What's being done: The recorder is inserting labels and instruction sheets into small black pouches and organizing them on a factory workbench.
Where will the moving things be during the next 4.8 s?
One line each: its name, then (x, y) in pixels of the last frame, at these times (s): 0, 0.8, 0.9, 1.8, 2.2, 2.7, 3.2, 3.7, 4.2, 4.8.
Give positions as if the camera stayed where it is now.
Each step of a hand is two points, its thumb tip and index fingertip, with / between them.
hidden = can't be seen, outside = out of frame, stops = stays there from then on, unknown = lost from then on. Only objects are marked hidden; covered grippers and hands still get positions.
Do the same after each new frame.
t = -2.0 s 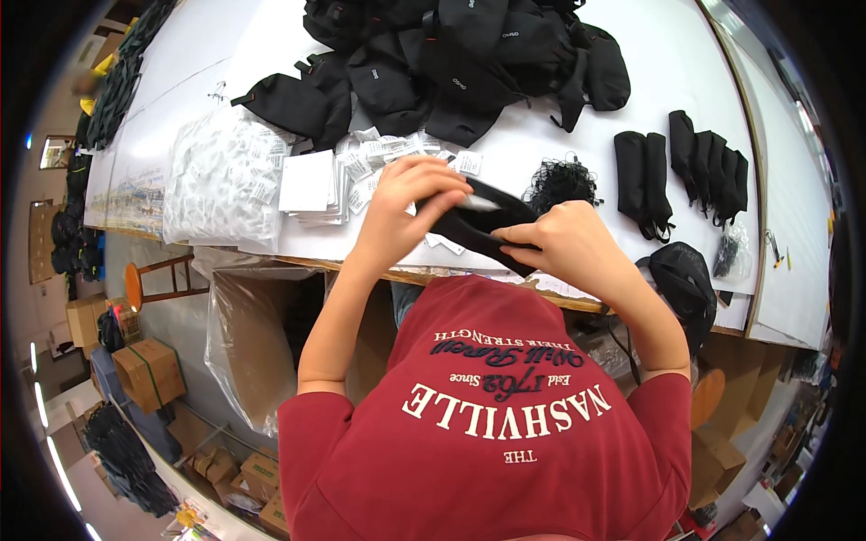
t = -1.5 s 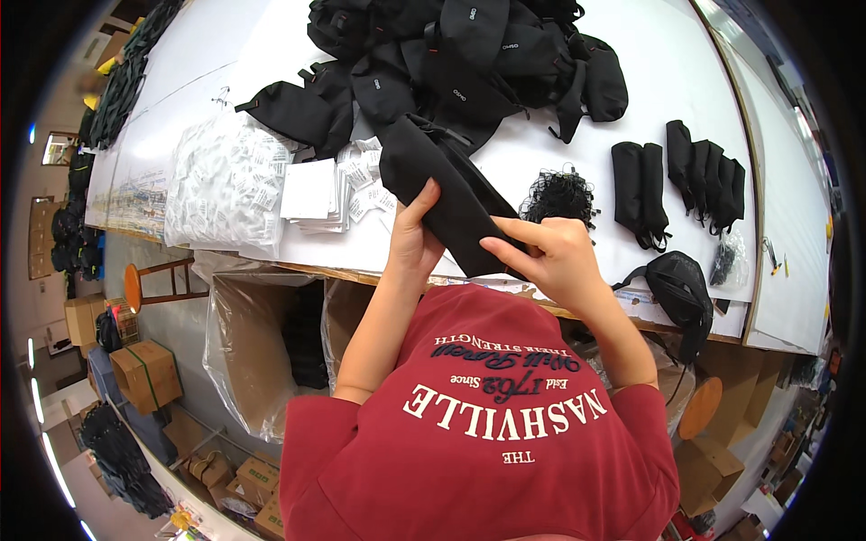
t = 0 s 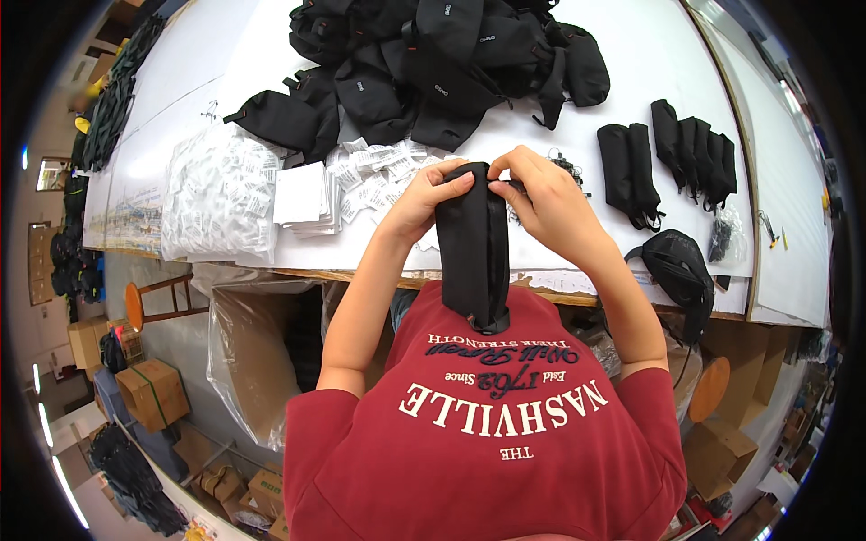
black zip pouch: (472, 243) (431, 191) (432, 191) (465, 166) (463, 177) (468, 166) (520, 191) (672, 155) stops
printed hang tag cards: hidden hidden hidden hidden hidden hidden hidden (472, 193) (472, 193) (434, 212)
left hand: (472, 177)/(483, 171) (399, 113)/(425, 131) (394, 112)/(421, 129) (402, 199)/(381, 134) (430, 198)/(413, 164) (417, 206)/(421, 193) (461, 276)/(456, 227) (256, 464)/(621, 394) (399, 219)/(404, 206) (419, 220)/(400, 203)
right hand: (497, 184)/(506, 177) (465, 248)/(469, 245) (467, 250)/(471, 247) (544, 180)/(519, 165) (553, 172)/(543, 147) (537, 202)/(540, 185) (538, 223)/(526, 210) (682, 178)/(684, 182) (571, 174)/(577, 169) (511, 179)/(518, 177)

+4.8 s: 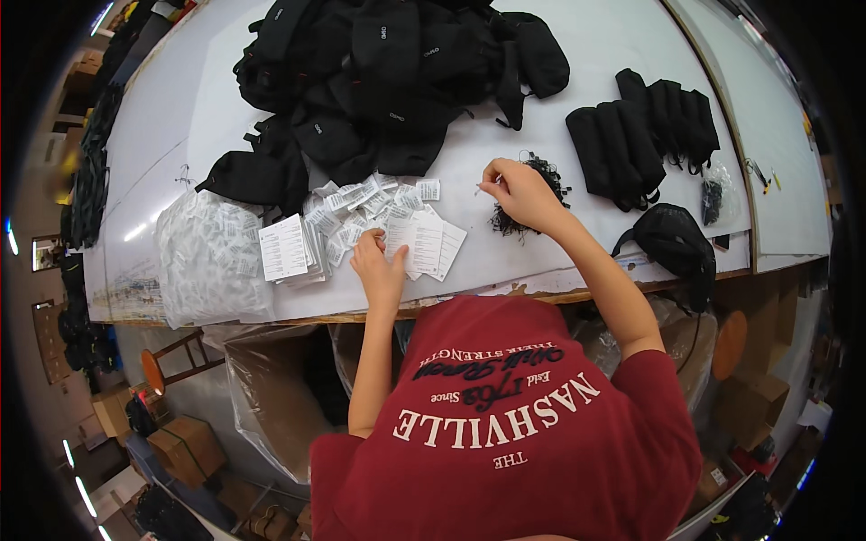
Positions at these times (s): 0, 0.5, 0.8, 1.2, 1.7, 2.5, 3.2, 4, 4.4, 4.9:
printed hang tag cards: (417, 241) (415, 245) (422, 240) (429, 239) (414, 237) (442, 276) (437, 275) (432, 269) (432, 269) (439, 276)
black tag string: (482, 189) (537, 177) (533, 169) (472, 231) (460, 230) (466, 237) (467, 244) (472, 219) stops
left hand: (406, 247)/(384, 234) (409, 236)/(396, 223) (450, 247)/(432, 213) (470, 231)/(452, 204) (457, 227)/(436, 202) (451, 253)/(448, 235) (456, 263)/(453, 253) stops
right hand: (487, 190)/(494, 186) (540, 162)/(552, 141) (551, 162)/(561, 143) (474, 213)/(475, 192) (465, 236)/(469, 230) (470, 243)/(469, 236) (471, 261)/(473, 253) (469, 252)/(469, 244) stops

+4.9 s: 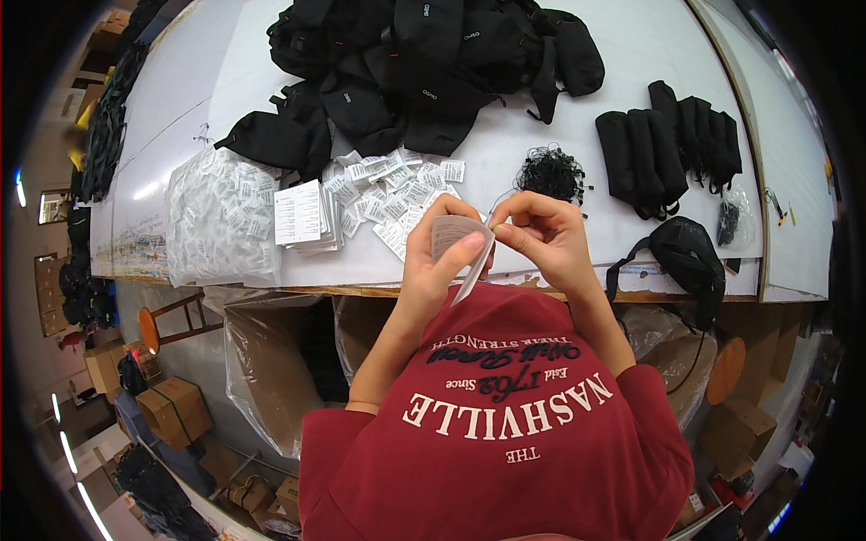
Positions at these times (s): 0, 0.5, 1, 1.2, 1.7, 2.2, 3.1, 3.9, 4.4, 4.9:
printed hang tag cards: (463, 250) (461, 252) (480, 248) (475, 243) (474, 252) (486, 261) (504, 221) (473, 238) (475, 256) (475, 256)
black zip pouch: (437, 108) (437, 108) (437, 108) (437, 108) (437, 108) (437, 108) (434, 105) (479, 184) stops
left hand: (477, 235)/(475, 229) (476, 244)/(474, 235) (523, 286)/(477, 211) (514, 264)/(476, 211) (493, 245)/(484, 231) (488, 240)/(489, 237) (404, 45)/(391, 43) (484, 202)/(486, 196) (431, 196)/(433, 195) (454, 199)/(452, 199)
right hand: (495, 234)/(495, 227) (492, 242)/(492, 235) (510, 210)/(515, 204) (510, 219)/(521, 210) (505, 224)/(517, 216) (503, 239)/(507, 232) (519, 211)/(513, 216) (499, 201)/(501, 200) (499, 212)/(500, 208) (688, 292)/(669, 292)

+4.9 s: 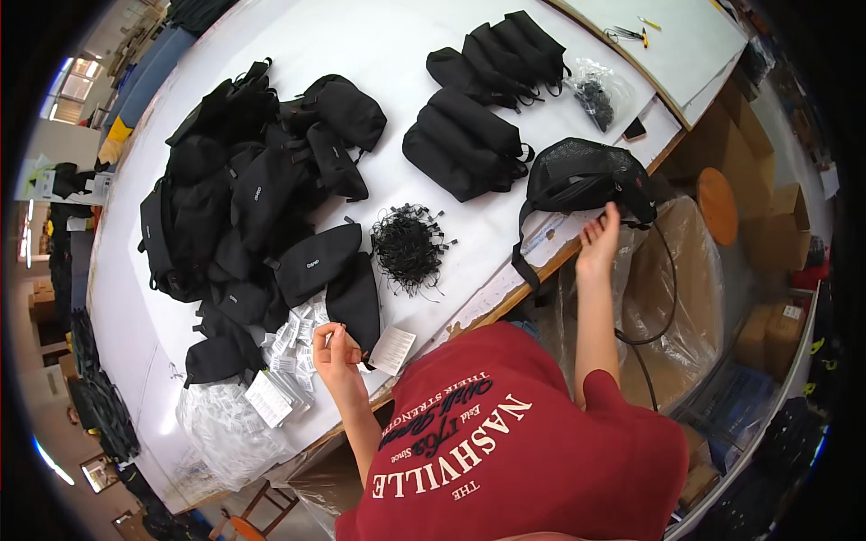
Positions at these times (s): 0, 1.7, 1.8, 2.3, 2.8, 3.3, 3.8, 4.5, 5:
black mesh waist bag: (589, 177) (813, 256) (805, 254) (668, 173) (583, 176) (580, 185) (582, 187) (580, 184) (579, 177)
left hand: (337, 329)/(337, 328) (356, 317)/(359, 318) (356, 321)/(360, 323) (354, 324)/(358, 323) (356, 326)/(359, 327) (362, 324)/(364, 325) (351, 330)/(351, 328) stops
right hand: (610, 201)/(600, 211) (758, 169)/(745, 146) (759, 173)/(746, 151) (717, 172)/(696, 143) (616, 160)/(610, 155) (624, 173)/(604, 177) (502, 209)/(504, 207) (566, 207)/(571, 233) (557, 193)/(563, 211)

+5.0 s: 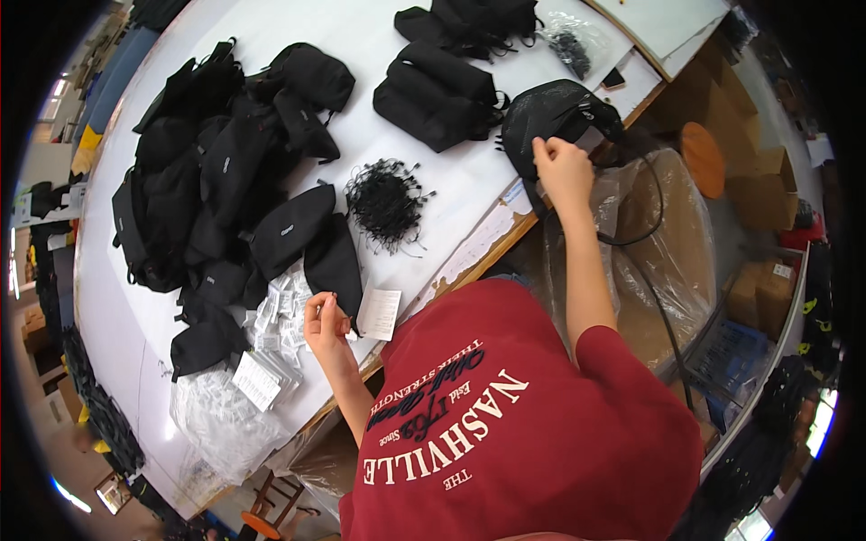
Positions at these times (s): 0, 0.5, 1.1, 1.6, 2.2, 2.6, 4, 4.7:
printed hang tag cards: (377, 312) (377, 312) (377, 312) (385, 318) (382, 341) (380, 338) (370, 329) (386, 305)
black zip pouch: (333, 265) (333, 265) (333, 265) (333, 265) (333, 265) (333, 265) (328, 284) (337, 288)
left hand: (329, 298)/(330, 297) (334, 299)/(337, 298) (334, 309)/(335, 306) (320, 320)/(322, 317) (326, 324)/(326, 320) (314, 330)/(316, 327) (352, 325)/(349, 325) (346, 403)/(309, 367)
right hand: (536, 139)/(544, 158) (450, 192)/(460, 190) (424, 266)/(421, 248) (406, 305)/(388, 301) (373, 338)/(362, 329) (379, 337)/(372, 329) (351, 311)/(363, 313) (368, 283)/(383, 279)

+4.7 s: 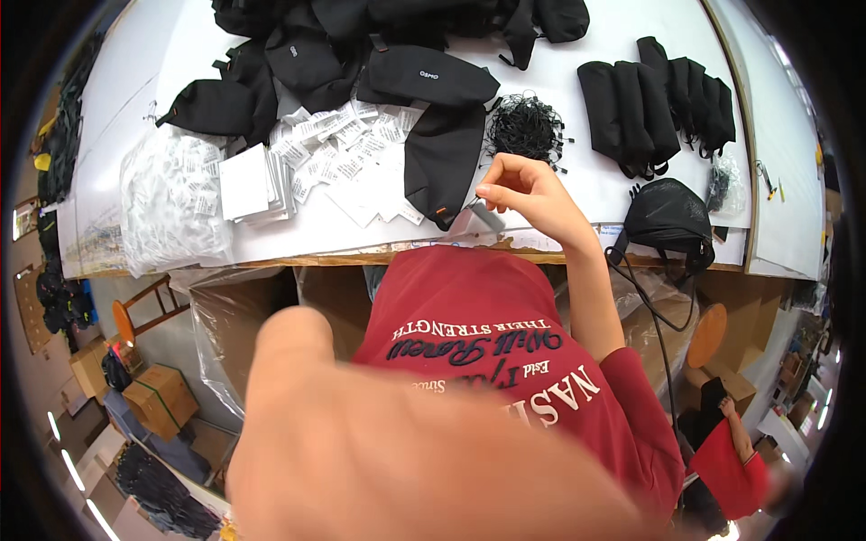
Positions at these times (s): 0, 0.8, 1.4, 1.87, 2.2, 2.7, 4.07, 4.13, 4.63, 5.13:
black zip pouch: (442, 162) (441, 149) (432, 223) (424, 213) (421, 229) (424, 209) (425, 237) (423, 235) (415, 232) (459, 237)
left hand: (412, 291)/(413, 219) (405, 225)/(428, 197) (400, 228)/(419, 188) (318, 523)/(373, 372) outside unknown
right hand: (480, 187)/(490, 195) (448, 174)/(461, 180) (447, 245)/(459, 230) (463, 242)/(473, 228) (455, 256)/(458, 239) (452, 236)/(461, 222) (446, 241)/(437, 217) (444, 240)/(437, 217) (449, 239)/(446, 215) unknown

